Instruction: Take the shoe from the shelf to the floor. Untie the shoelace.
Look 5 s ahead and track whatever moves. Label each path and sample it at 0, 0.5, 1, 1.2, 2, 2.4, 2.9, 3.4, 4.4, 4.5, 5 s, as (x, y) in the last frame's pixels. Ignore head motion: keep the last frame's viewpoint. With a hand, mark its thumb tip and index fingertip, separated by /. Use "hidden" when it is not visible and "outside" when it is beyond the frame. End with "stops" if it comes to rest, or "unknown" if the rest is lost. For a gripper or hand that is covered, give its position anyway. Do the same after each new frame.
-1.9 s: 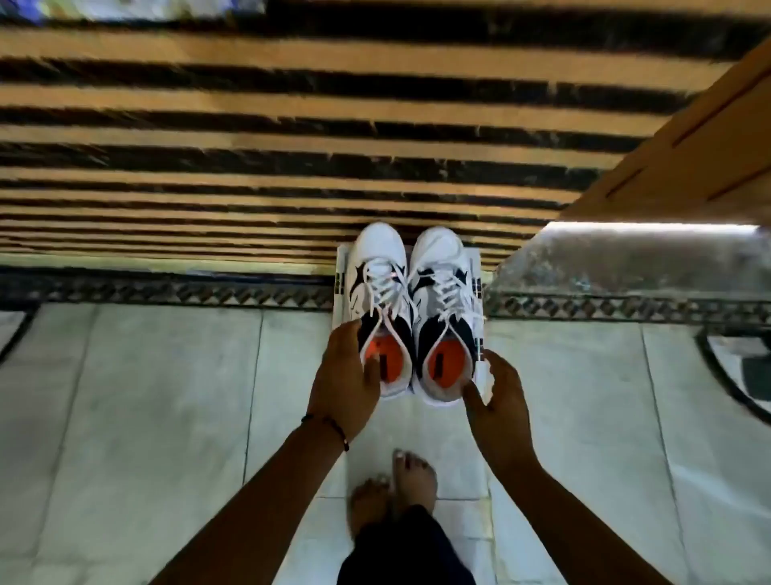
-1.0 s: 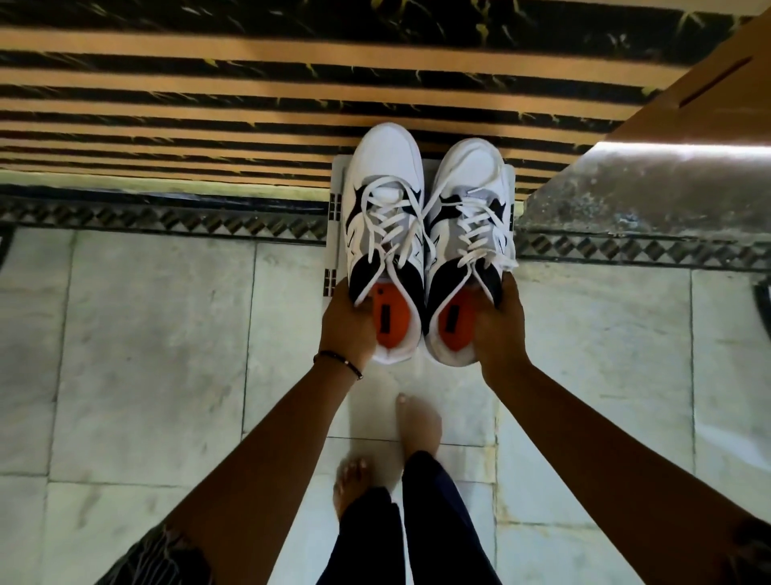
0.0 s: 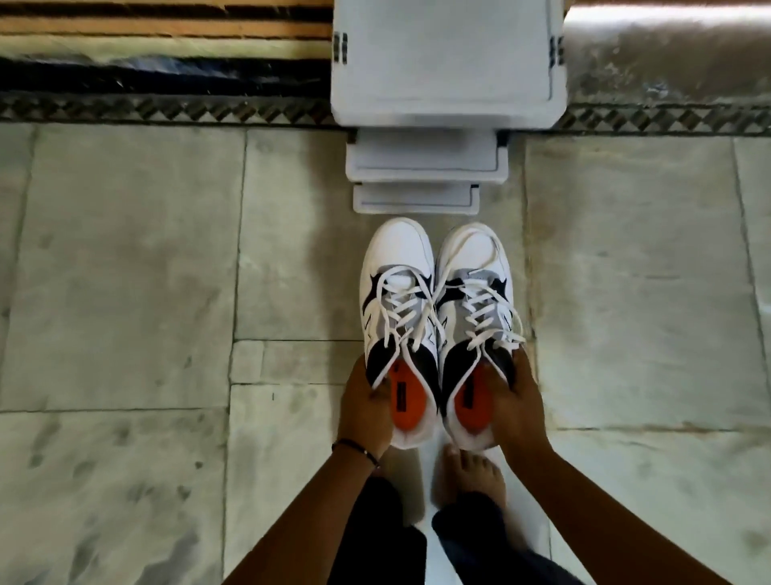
white and black sneaker: (399, 332) (395, 297) (398, 311) (398, 312) (395, 327) stops
white and black sneaker: (475, 337) (448, 301) (445, 314) stops
white shoelace: (404, 309) (399, 276) (399, 279) (399, 274) (399, 278) (407, 282) (406, 282) (411, 273) (407, 272) (405, 274) (394, 285)
white shoelace: (488, 315) (448, 289) (449, 315) (445, 335) stops
left hand: (386, 375)/(386, 354) (387, 312)/(384, 295) (396, 309)/(385, 277) (395, 291)/(392, 282) (407, 258)/(414, 260) (418, 258)/(424, 258) (409, 287)/(421, 284) (410, 248)/(420, 258) (406, 233)/(412, 228) (398, 236)/(406, 230) (335, 280)/(351, 264)
right hand: (482, 357)/(486, 338) (453, 314)/(452, 300) (451, 315)/(454, 278) (415, 301)/(418, 295) (395, 291)/(389, 285) (400, 270)/(398, 285) (417, 262)/(412, 272) (418, 258)/(410, 258) (424, 243)/(419, 264) (420, 256)/(425, 279) (468, 277)/(482, 283)

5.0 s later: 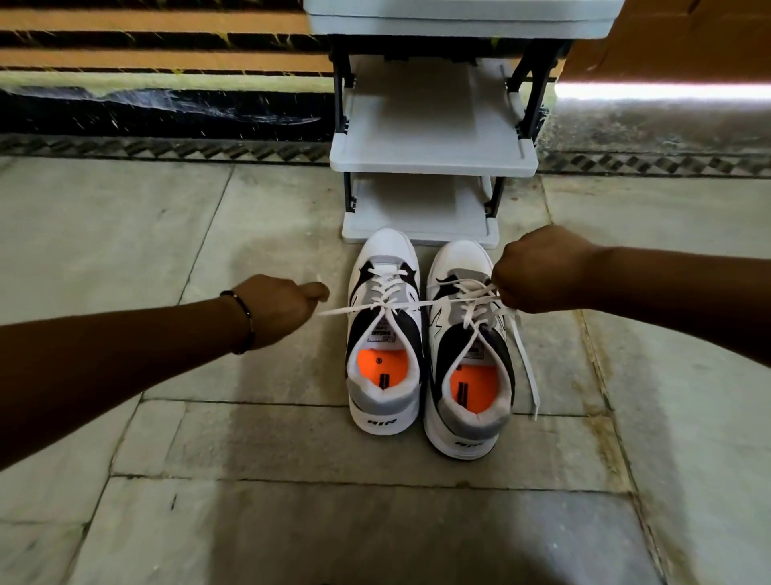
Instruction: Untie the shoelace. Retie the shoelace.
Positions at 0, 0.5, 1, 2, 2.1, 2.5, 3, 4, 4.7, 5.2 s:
white shoelace: (388, 303) (388, 303) (388, 305) (387, 306) (387, 307) (386, 308) (382, 309) (382, 300) (382, 286) (386, 294)
left hand: (303, 300)/(329, 284) (364, 305)/(345, 257) (369, 310)/(369, 305) (369, 313)/(368, 316) (376, 315)/(368, 319) (373, 315)/(368, 322) (352, 296)/(359, 300) (354, 259)/(371, 271) (378, 289)/(368, 271) (386, 289)/(380, 289)
right hand: (500, 284)/(524, 288) (456, 261)/(457, 233) (405, 319)/(407, 320) (406, 314)/(402, 315) (406, 313)/(402, 316) (406, 315)/(402, 321) (410, 321)/(408, 327) (389, 255)/(388, 274) (385, 283)/(383, 267) (385, 301)/(375, 288)

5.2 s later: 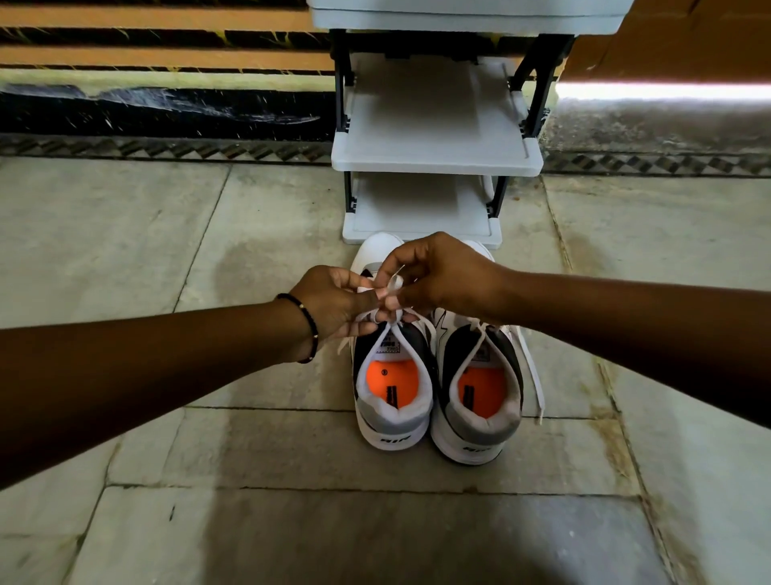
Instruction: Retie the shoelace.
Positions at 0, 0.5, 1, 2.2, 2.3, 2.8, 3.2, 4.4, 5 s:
white shoelace: (390, 296) (387, 290) (384, 306) (368, 293) (369, 301) (381, 314) (391, 322) (416, 344) (416, 344)
white shoelace: (512, 338) (512, 338) (512, 338) (512, 338) (512, 338) (512, 338) (512, 338) (492, 307) (499, 284)
left hand: (392, 290)/(385, 290) (389, 289)/(391, 282) (385, 321)/(388, 295) (368, 286)/(369, 264) (362, 293)/(360, 269) (357, 285)/(336, 259) (386, 284)/(363, 262) (473, 279)/(471, 295) (484, 268)/(495, 262)
right hand: (391, 303)/(380, 290) (397, 280)/(389, 284) (402, 296)/(389, 290) (388, 329)/(366, 296) (397, 344)/(369, 317) (410, 366)/(390, 347) (462, 358)/(460, 354) (499, 282)/(495, 280) (513, 247)/(502, 260)

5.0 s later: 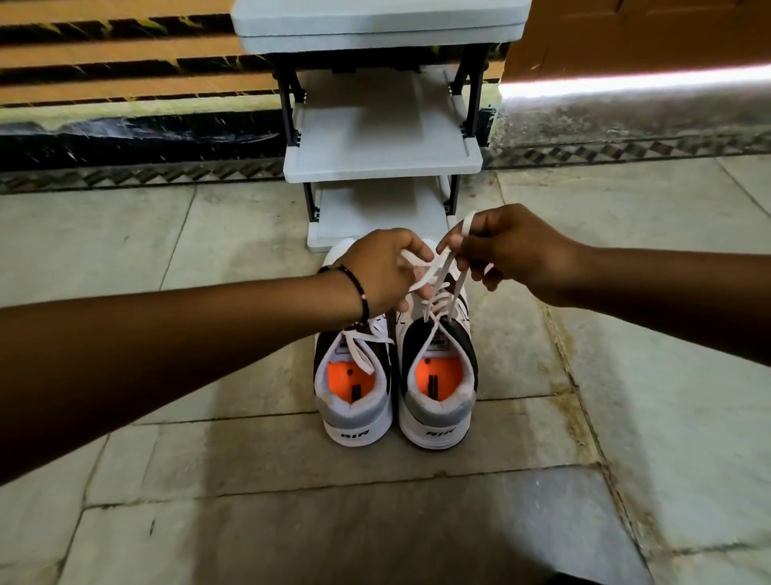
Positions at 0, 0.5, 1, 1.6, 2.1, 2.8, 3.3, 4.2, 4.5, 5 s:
white shoelace: (438, 275) (435, 287) (434, 259) (436, 305) (436, 303) (431, 311) (429, 306) (434, 292) (432, 304) (433, 302)
left hand: (425, 262)/(436, 255) (448, 284)/(430, 295) (412, 238)/(420, 239) (366, 280)/(359, 253) (417, 299)/(426, 300) (386, 305)/(405, 309) (409, 275)/(415, 303) (434, 302)/(423, 284) (444, 306)/(434, 299) (435, 289)/(427, 289)
right hand: (449, 239)/(441, 253) (438, 274)/(437, 275) (436, 236)/(436, 246) (487, 262)/(503, 236) (455, 304)/(471, 305) (472, 324)/(484, 328) (444, 288)/(438, 301) (446, 302)/(442, 283) (443, 309)/(427, 304) (440, 290)/(440, 291)

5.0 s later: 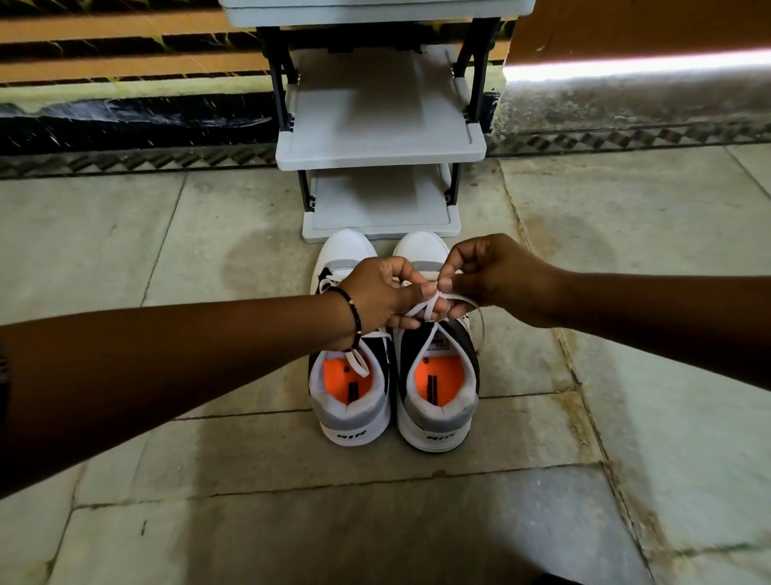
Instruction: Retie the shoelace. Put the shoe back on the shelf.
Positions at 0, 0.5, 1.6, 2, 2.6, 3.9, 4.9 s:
white and black sneaker: (349, 347) (349, 347) (349, 347) (349, 347) (349, 347) (338, 280) hidden
white and black sneaker: (434, 343) (434, 343) (434, 343) (434, 343) (434, 343) (418, 294) hidden
white shoelace: (358, 345) (358, 345) (358, 345) (358, 345) (358, 345) (336, 265) hidden
white shoelace: (434, 300) (430, 297) (432, 304) (430, 301) (430, 310) (429, 308) outside
left hand: (436, 284)/(427, 285) (428, 293)/(434, 289) (424, 286)/(447, 287) (411, 268)/(425, 273) (367, 287)/(375, 287) (357, 337)/(320, 298) unknown
right hand: (441, 285)/(441, 286) (443, 291)/(432, 290) (435, 295)/(426, 280) (459, 298)/(485, 301) (473, 335)/(511, 349) (429, 318)/(440, 292) unknown

